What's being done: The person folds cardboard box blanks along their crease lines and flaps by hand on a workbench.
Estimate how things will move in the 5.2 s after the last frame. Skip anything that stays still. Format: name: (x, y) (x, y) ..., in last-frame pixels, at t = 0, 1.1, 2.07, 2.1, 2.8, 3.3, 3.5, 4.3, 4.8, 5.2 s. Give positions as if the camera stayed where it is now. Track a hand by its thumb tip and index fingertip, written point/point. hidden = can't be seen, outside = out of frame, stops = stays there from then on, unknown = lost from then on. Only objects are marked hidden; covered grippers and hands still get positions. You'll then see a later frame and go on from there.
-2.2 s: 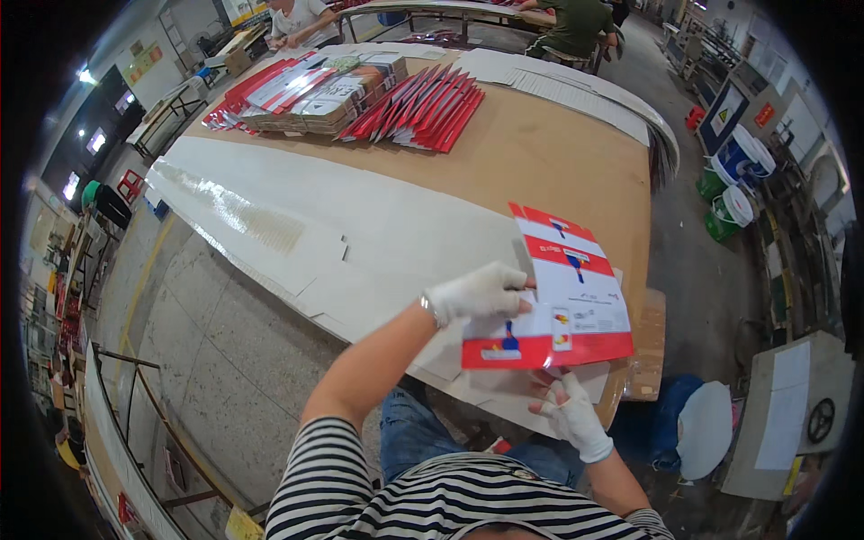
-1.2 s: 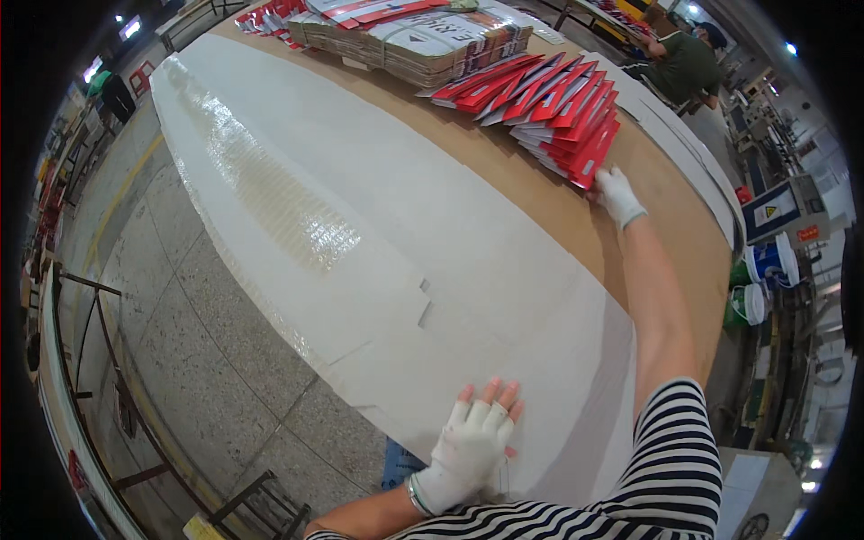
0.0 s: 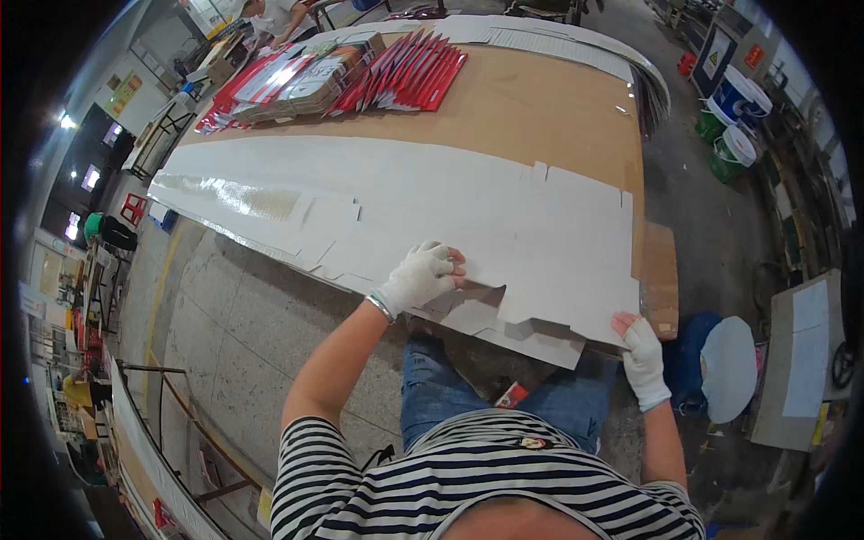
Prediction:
red and white cardboard box blank: (506, 250) (518, 239) (506, 224) (516, 222) (549, 236) (547, 231) (546, 229) (543, 225) (556, 222) (559, 221)
left hand: (455, 283)/(459, 272) (545, 290)/(542, 253) (541, 280)/(530, 245) (539, 283)/(527, 244) (447, 258)/(455, 253) (485, 261)/(477, 226) (455, 277)/(441, 230) (413, 229)/(360, 224) (458, 239)/(459, 200) (488, 266)/(490, 225)
right hand: (626, 343)/(615, 321) (662, 260)/(683, 240) (587, 249)/(578, 212) (593, 246)/(585, 208) (620, 283)/(619, 251) (534, 296)/(528, 259) (517, 294)/(511, 257) (515, 295)/(510, 257) (535, 274)/(518, 246) (537, 270)/(520, 249)

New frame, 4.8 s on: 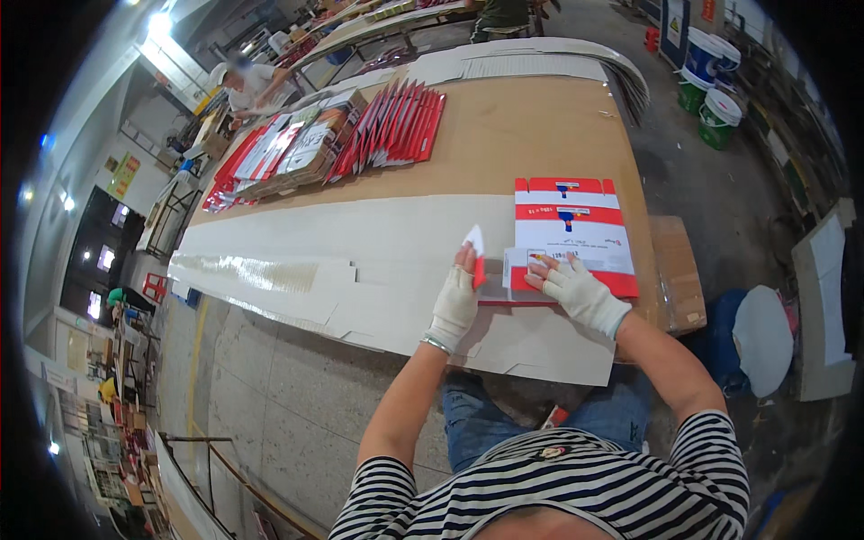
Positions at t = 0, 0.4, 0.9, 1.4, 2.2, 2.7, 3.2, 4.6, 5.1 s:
red and white cardboard box blank: (560, 247) (561, 246) (562, 247) (564, 245) (564, 222) (485, 131) (436, 126) stops
red and white cardboard box blank: (506, 331) (506, 331) (506, 331) (506, 331) (506, 331) (506, 331) (506, 331) (508, 282) (517, 282)
left hand: (473, 283)/(465, 247) (506, 303)/(500, 263) (509, 307)/(505, 270) (516, 292)/(500, 257) (548, 267)/(542, 237) (463, 319)/(440, 284) (464, 314)/(437, 279) (493, 318)/(494, 301) (544, 317)/(537, 284)
right hand: (552, 300)/(530, 277) (553, 297)/(533, 280) (556, 306)/(535, 289) (568, 307)/(541, 291) (591, 299)/(596, 276) (515, 139)/(514, 128) (514, 253)/(500, 229) (634, 338)/(631, 313) (623, 287)/(643, 258)

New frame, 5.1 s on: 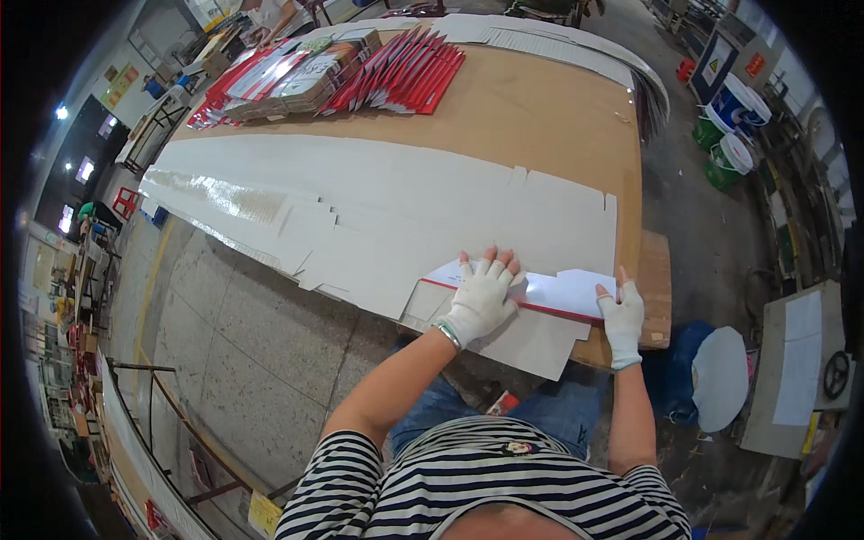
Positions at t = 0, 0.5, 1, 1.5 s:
red and white cardboard box blank: (493, 256) (514, 236) (553, 242) (510, 231)
left hand: (513, 299)/(513, 264) (520, 285)/(522, 247) (519, 283)/(525, 254) (487, 314)/(477, 259)
right hand: (600, 289)/(625, 266) (619, 303)/(634, 285) (571, 280)/(569, 278) (588, 263)/(582, 223)

